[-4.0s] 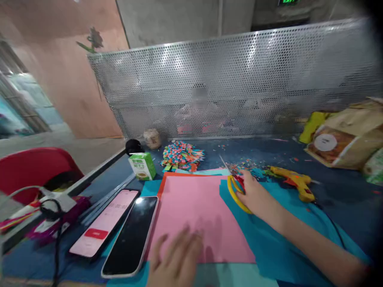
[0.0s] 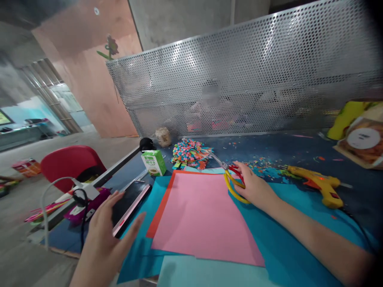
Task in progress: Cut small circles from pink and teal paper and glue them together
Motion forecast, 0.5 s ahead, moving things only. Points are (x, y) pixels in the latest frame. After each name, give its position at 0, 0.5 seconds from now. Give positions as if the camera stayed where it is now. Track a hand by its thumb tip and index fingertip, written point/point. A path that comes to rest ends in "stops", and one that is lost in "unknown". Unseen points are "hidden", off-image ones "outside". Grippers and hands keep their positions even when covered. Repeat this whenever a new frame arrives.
left hand: (143, 213)/(127, 193) (205, 265)/(208, 216)

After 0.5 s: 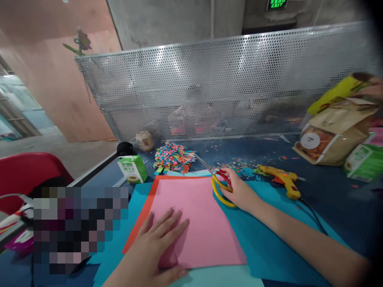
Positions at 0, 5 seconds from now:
red and yellow handled scissors: (220, 183) (254, 186)
pink paper sheet: (194, 221) (149, 144)
left hand: (187, 273)/(190, 221) (144, 171)/(137, 170)
right hand: (217, 184)/(215, 172) (243, 187)/(249, 183)

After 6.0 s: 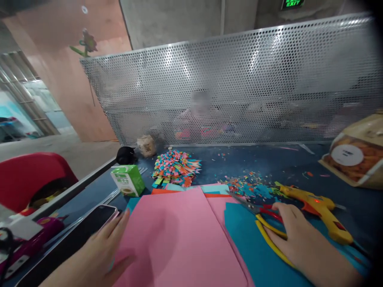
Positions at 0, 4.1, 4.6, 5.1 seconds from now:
red and yellow handled scissors: (265, 221) (255, 206) stops
left hand: (135, 245)/(140, 221) (211, 177)/(212, 181) (170, 133)/(171, 134) (162, 135)/(165, 134)

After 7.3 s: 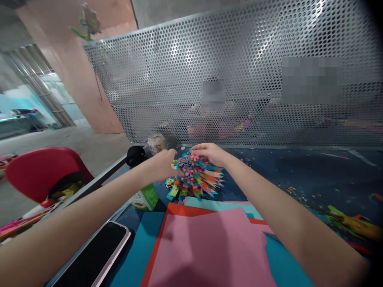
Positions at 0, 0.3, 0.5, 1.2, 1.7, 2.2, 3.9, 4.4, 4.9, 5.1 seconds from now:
left hand: (183, 172)/(181, 159) (190, 179)/(189, 164) (189, 177)/(189, 163) (187, 163)/(189, 160) (193, 175)/(188, 169) (189, 171)/(186, 165) (192, 181)/(176, 146) (205, 191)/(194, 159) (207, 181)/(194, 154) (207, 182)/(196, 152)
right hand: (191, 148)/(189, 148) (191, 156)/(189, 154) (191, 158)/(189, 154) (207, 145)/(205, 142) (198, 157)/(196, 154) (192, 167)/(190, 160) (184, 156)/(182, 155) (194, 159)/(192, 154) unknown

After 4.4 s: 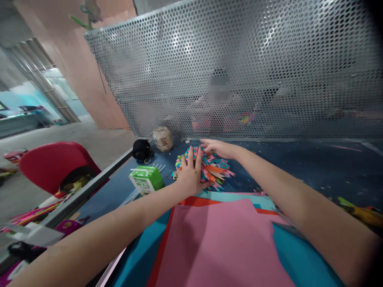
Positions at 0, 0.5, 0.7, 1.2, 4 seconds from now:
left hand: (212, 183)/(200, 151) (213, 173)/(199, 146) (213, 173)/(201, 145) (206, 156)/(200, 144) (197, 154)/(195, 143)

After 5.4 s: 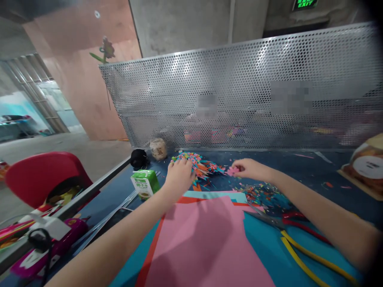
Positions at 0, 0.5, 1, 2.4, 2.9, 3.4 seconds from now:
pink paper sheet: (200, 242) (200, 242) (200, 242) (200, 242) (196, 257) (228, 270)
small pink paper flower: (233, 171) (212, 163) (210, 165) (214, 168) (214, 168) hidden
left hand: (195, 173)/(193, 167) (191, 159)/(187, 154) (187, 154)/(183, 151) outside/(231, 245) outside (218, 204)/(216, 205)
right hand: (229, 176)/(227, 172) (212, 163)/(212, 160) (212, 161)/(212, 158) unknown

